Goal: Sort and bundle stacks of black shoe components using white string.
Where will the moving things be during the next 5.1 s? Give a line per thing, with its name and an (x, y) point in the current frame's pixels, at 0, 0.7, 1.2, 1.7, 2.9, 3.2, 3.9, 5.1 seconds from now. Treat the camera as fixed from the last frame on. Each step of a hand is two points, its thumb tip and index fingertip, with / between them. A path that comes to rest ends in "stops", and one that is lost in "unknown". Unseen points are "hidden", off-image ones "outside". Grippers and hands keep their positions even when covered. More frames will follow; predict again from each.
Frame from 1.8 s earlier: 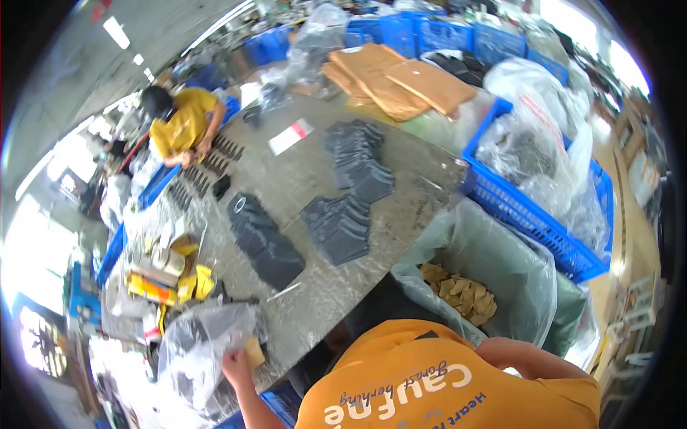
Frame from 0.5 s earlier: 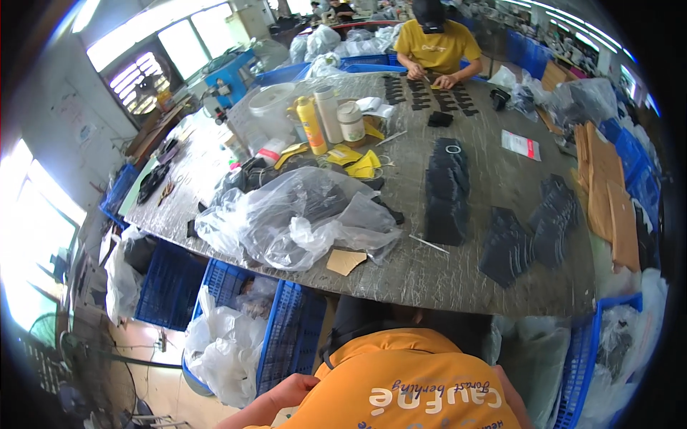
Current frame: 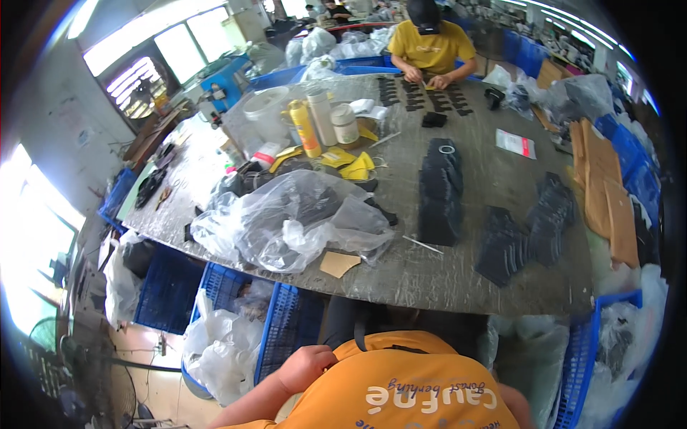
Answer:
clear plastic bag of black parts: (290, 221) (281, 215) (269, 201) (283, 204) stops
thin white marking pen: (423, 245) (414, 254) (461, 191) (472, 192) stops
tan paper-backed shoe piece: (338, 264) (338, 264) (338, 264) (338, 264) (398, 272) (406, 265) hidden hidden
small stack of black shoe pieces: (386, 217) (386, 217) (386, 217) (366, 230) (403, 262) (413, 261) (420, 259) (400, 263)
left hand: (334, 370)/(335, 366) (344, 245)/(350, 229) (322, 217)/(326, 206) (365, 236)/(359, 216) (390, 270)/(391, 262) (397, 256)/(399, 253) (345, 198)/(338, 187) (382, 267)/(391, 258)
right hand: (465, 400)/(463, 395) (419, 258)/(421, 256) (463, 203)/(465, 197) (477, 220)/(484, 203) (415, 272)/(413, 263) (416, 276)/(417, 263) (423, 273)/(426, 259) (409, 279)/(410, 266)

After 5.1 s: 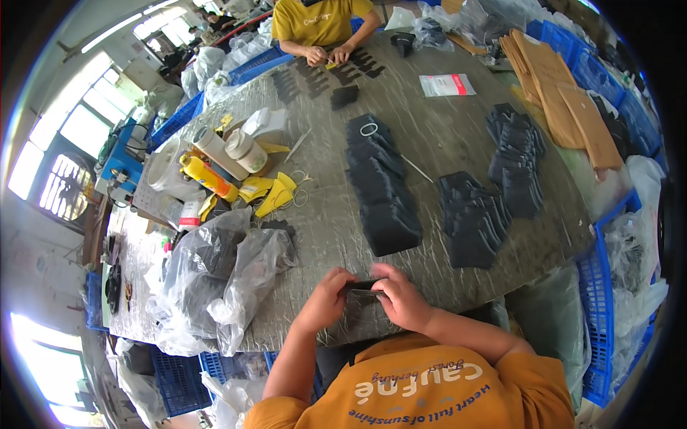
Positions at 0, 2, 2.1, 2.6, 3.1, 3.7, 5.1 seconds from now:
small stack of black shoe pieces: (363, 287) (389, 300) (386, 305) (382, 317) (383, 317) (379, 324) hidden
left hand: (347, 294)/(352, 280) (404, 308)/(393, 275) (406, 313)/(389, 272) (396, 327)/(395, 288) (404, 330)/(393, 285) (379, 318)/(390, 294) (372, 286)/(370, 285)
right hand: (381, 296)/(376, 285) (404, 298)/(404, 286) (390, 311)/(391, 303) (385, 323)/(385, 323) (388, 323)/(390, 320) (391, 315)/(389, 317) unknown

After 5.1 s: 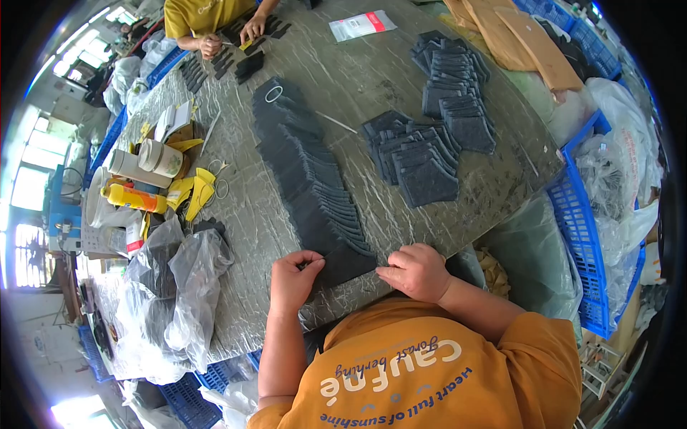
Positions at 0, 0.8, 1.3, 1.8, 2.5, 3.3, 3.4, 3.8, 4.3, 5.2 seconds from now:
tan backing paper scrap: hidden hidden hidden hidden hidden (360, 283) (367, 283) (422, 242) (418, 241) hidden
left hand: (319, 263)/(317, 261) (318, 260)/(317, 259) (321, 262)/(318, 259) (317, 260)/(315, 258) (370, 280)/(350, 248) (354, 291)/(352, 279) (345, 294)/(349, 293) (309, 269)/(306, 267) (314, 266)/(312, 264) (321, 265)/(319, 262)

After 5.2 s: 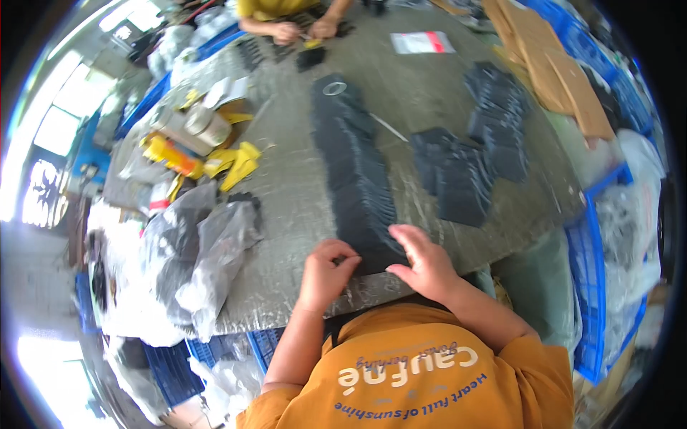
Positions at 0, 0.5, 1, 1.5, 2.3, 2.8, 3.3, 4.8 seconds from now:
long row of dark shoe pieces: (355, 172) (355, 172) (355, 172) (355, 172) (354, 147) (338, 109) (335, 119) (335, 119)
thick stack of black shoe pieces: hidden hidden hidden (238, 393) (432, 252) (366, 228) (364, 221) (386, 206)
left hand: (355, 258)/(354, 255) (315, 210)/(298, 196) (286, 352)/(263, 338) (254, 412)/(247, 381) (381, 252)/(390, 223) (345, 170)/(353, 140) (356, 245)/(340, 200) (243, 126)/(249, 110)
right hand: (392, 264)/(393, 238) (555, 177)/(556, 178) (555, 182)/(563, 170) (245, 378)/(224, 350) (428, 281)/(442, 237) (367, 252)/(365, 207) (369, 261)/(363, 196) (606, 200)/(411, 168)

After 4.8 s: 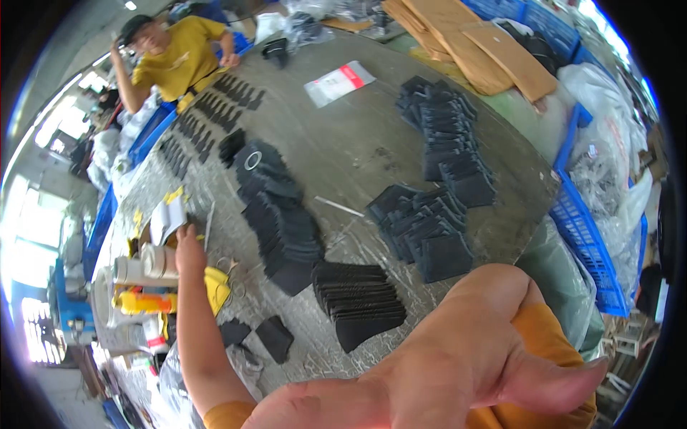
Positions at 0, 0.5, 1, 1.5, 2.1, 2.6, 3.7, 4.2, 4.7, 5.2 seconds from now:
thin white marking pen: (339, 206) (339, 206) (350, 178) (446, 244) (437, 251) (443, 230) (390, 231) stops
pile of dark gray shoe pieces: (422, 231) (422, 231) (422, 231) (419, 232) (435, 240) (436, 236) (445, 270) (477, 213) (465, 221) (465, 225)
yellow triangular template: hidden (190, 240) (303, 328) (374, 353) stops
left hand: (192, 247)/(190, 227) (184, 246)/(184, 241) (299, 359)/(281, 343) (360, 220)/(343, 208) (421, 237)/(399, 206) (426, 255)/(400, 205) (415, 256)/(411, 231) (422, 170)/(417, 168) (426, 190)/(437, 181) (445, 207)/(431, 186)
right hand: (590, 352)/outside (347, 167)/(347, 156) (360, 202)/(352, 195) (437, 269)/(445, 231) (429, 273)/(437, 225) (435, 249)/(443, 201) (440, 293)/(435, 237) (473, 236)/(479, 190) (459, 256)/(471, 184) (459, 258)/(466, 188)

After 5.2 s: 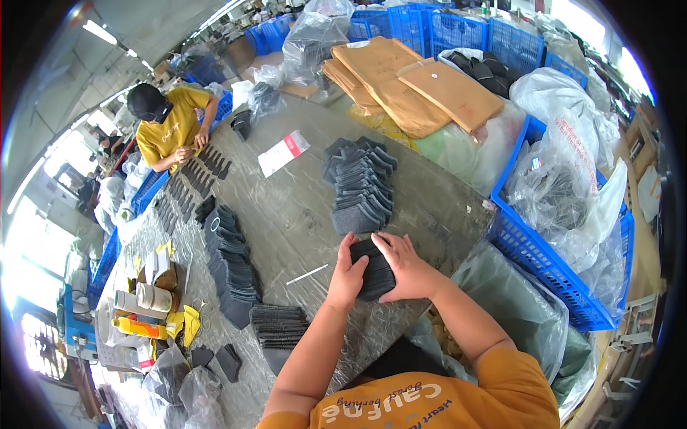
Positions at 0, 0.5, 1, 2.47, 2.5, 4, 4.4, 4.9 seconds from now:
pile of dark gray shoe pieces: (372, 269) (372, 280) (371, 277) (338, 299) (334, 304) (356, 297) (378, 265) (429, 201)
white string loop: hidden hidden hidden (208, 313) (208, 313) (355, 297) (374, 262) (428, 200)
left hand: (361, 254)/(352, 236) (327, 254)/(328, 251) (342, 244)/(351, 243) (209, 324)/(211, 324) (212, 319)/(215, 319) (328, 321)/(329, 304) (356, 293)/(348, 274) (361, 263)/(355, 245)
right hand: (381, 299)/(373, 235) (384, 304)/(372, 249) (387, 300)/(373, 247) (364, 312)/(339, 285) (359, 319)/(332, 291) (361, 320)/(366, 275) (370, 285)/(397, 250) (426, 221)/(448, 184)

